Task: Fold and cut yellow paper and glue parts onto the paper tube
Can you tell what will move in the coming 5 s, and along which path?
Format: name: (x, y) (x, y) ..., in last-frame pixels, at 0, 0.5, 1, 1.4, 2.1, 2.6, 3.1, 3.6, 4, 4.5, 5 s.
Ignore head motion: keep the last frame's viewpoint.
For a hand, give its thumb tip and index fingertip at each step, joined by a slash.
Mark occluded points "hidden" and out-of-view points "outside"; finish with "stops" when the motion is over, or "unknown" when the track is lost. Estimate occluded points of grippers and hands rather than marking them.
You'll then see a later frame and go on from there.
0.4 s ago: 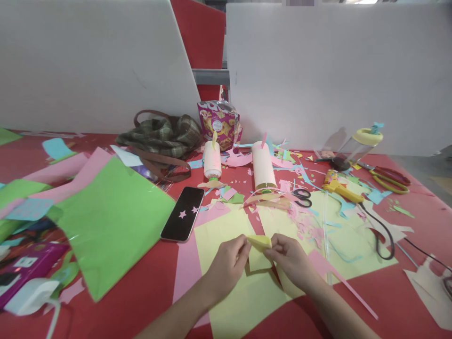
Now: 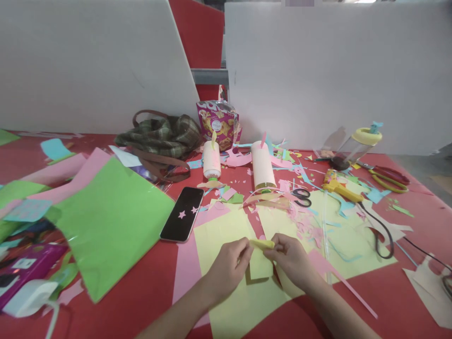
small yellow paper piece: (261, 256) (261, 261) (263, 265) (258, 260) (256, 252) (258, 256) (259, 256) (259, 261) (260, 263) (264, 260) (258, 267)
right hand: (265, 250)/(274, 256) (266, 247)/(274, 255) (271, 244)/(270, 252) (275, 251)/(259, 250) (264, 255)/(271, 268) (264, 252)/(276, 263) (265, 248)/(272, 258) (266, 247)/(266, 252) (270, 240)/(273, 254) (270, 242)/(270, 251) (262, 257)/(258, 266)

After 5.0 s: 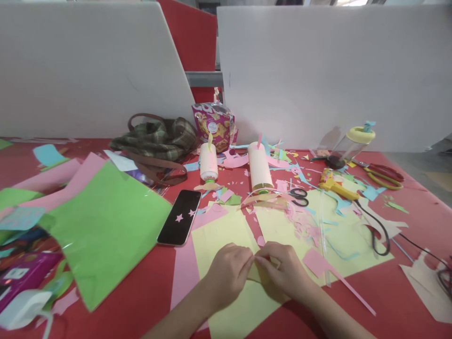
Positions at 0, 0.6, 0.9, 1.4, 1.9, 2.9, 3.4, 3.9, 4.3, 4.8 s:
small yellow paper piece: (256, 268) (252, 264) (254, 260) (255, 271) (253, 267) (255, 264) (252, 262) (258, 265) (254, 262) (253, 247)
left hand: (251, 258)/(247, 274) (243, 248)/(241, 264) (242, 246)/(239, 263) (252, 260)/(251, 273) (244, 253)/(244, 267) (249, 257)/(253, 269) (240, 250)/(246, 257) (254, 256)/(258, 265) (244, 248)/(247, 254) (243, 240)/(241, 258)
right hand: (260, 258)/(256, 267) (274, 257)/(270, 263) (275, 250)/(272, 258) (264, 260)/(258, 242) (267, 258)/(262, 242) (266, 261)/(257, 249) (269, 257)/(262, 244) (268, 259)/(262, 241) (273, 252)/(267, 233) (268, 248)/(270, 225)

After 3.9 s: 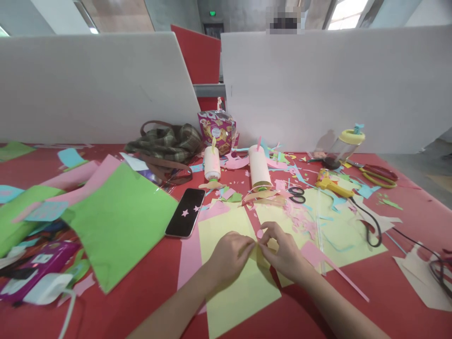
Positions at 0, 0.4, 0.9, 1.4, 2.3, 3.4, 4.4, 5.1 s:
small yellow paper piece: (256, 252) (253, 249) (252, 235) (255, 242) (249, 259) (249, 258) (254, 258) (257, 260)
small yellow paper piece: hidden hidden hidden hidden (263, 258) (268, 249) (264, 254) (266, 252)
left hand: (253, 244)/(257, 253) (244, 235)/(247, 242) (243, 229)/(241, 245) (253, 249)/(253, 226) (251, 241)/(254, 250) (248, 240)/(252, 239) (242, 258)/(255, 240) (243, 257)/(254, 238)
right hand: (266, 247)/(260, 231) (271, 241)/(265, 224) (266, 237)/(268, 217) (262, 242)/(266, 221) (267, 240)/(261, 224) (272, 227)/(274, 215) (268, 233)/(261, 223) (271, 233)/(265, 220)

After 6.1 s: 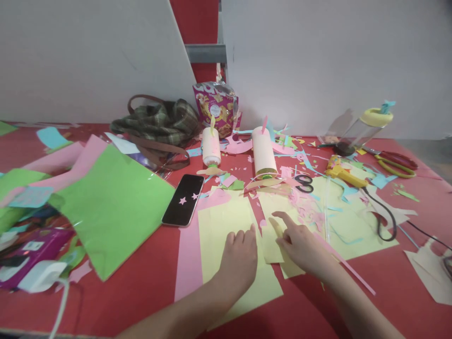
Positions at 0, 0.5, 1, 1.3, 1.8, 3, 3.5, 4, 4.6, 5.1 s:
small yellow paper piece: hidden hidden hidden hidden (247, 253) (245, 174) (246, 173) (261, 178) (248, 176) (280, 190)
small yellow paper piece: (273, 244) (280, 233) (293, 230) (293, 230) (293, 230) hidden hidden hidden hidden hidden
black-handled scissors: (300, 183) (300, 183) (300, 183) (300, 183) (303, 185) (275, 212) (281, 215) (281, 216) (296, 206) (303, 208)
left hand: (246, 252)/(255, 228) (248, 248)/(256, 227) (256, 254)/(247, 235) (252, 253)/(247, 235) (246, 234)/(245, 243) (238, 183)/(243, 172) (246, 192)/(247, 173) (268, 206)/(263, 178) (246, 199)/(254, 176) (293, 240)/(288, 194)
right hand: (283, 240)/(273, 219) (292, 233)/(281, 213) (297, 211)/(294, 204) (312, 191)/(302, 185) (316, 188)/(307, 182) (272, 221)/(274, 212) (284, 229)/(277, 213) (297, 233)/(276, 214) (300, 217)/(296, 206) (314, 218)/(298, 204)

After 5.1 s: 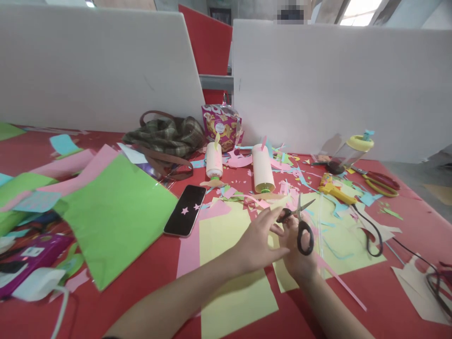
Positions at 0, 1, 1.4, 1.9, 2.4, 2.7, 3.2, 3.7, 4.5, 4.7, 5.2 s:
small yellow paper piece: (278, 204) (250, 197) (250, 196) (250, 191) (252, 198) (255, 201) (259, 205) (259, 207) (256, 203) stops
black-handled scissors: (297, 221) (312, 216) (281, 223) (270, 231) (269, 233) (271, 231) (272, 230) (272, 228) (271, 230) stops
left hand: (289, 251)/(285, 208) (243, 220)/(252, 202) (244, 199)/(251, 197) (243, 202)/(247, 192) (245, 207)/(249, 200) (248, 210)/(251, 206) (253, 214)/(256, 212) (255, 217)/(259, 213) (249, 212)/(252, 208) (248, 211)/(250, 206) (246, 208)/(249, 202)
right hand: (307, 231)/(293, 218) (307, 218)/(311, 217) (279, 227)/(283, 226) (267, 236)/(272, 235) (271, 238)/(269, 233) stops

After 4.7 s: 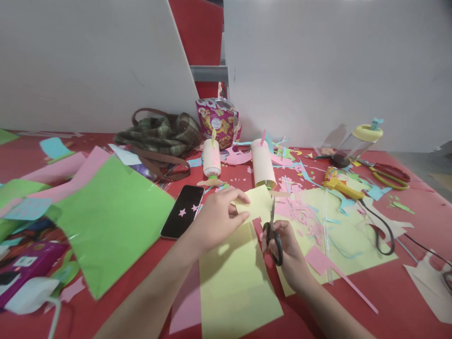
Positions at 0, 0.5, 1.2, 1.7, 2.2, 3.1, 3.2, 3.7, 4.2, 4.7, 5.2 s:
small yellow paper piece: (255, 203) (253, 202) (253, 198) (265, 192) (255, 200) (244, 220) (243, 221) (243, 221) (243, 217) (243, 213) (246, 214)
black-handled scissors: (272, 233) (271, 234) (269, 235) (277, 230) (267, 234) (260, 251) stops
left hand: (247, 213)/(250, 207) (245, 210)/(249, 203) (241, 204)/(247, 191) (265, 207)/(257, 187) (263, 210)/(264, 222) (254, 234)/(249, 261) (254, 234)/(251, 262) (253, 234)/(244, 263) (251, 231)/(245, 252) (251, 228)/(247, 246) (251, 231)/(247, 247)
right hand: (271, 237)/(275, 234) (272, 240)/(272, 234) (269, 241)/(273, 237) (277, 235)/(279, 233) (267, 240)/(270, 236) (267, 261)/(261, 253) (267, 263)/(261, 254) (262, 261)/(261, 255) stops

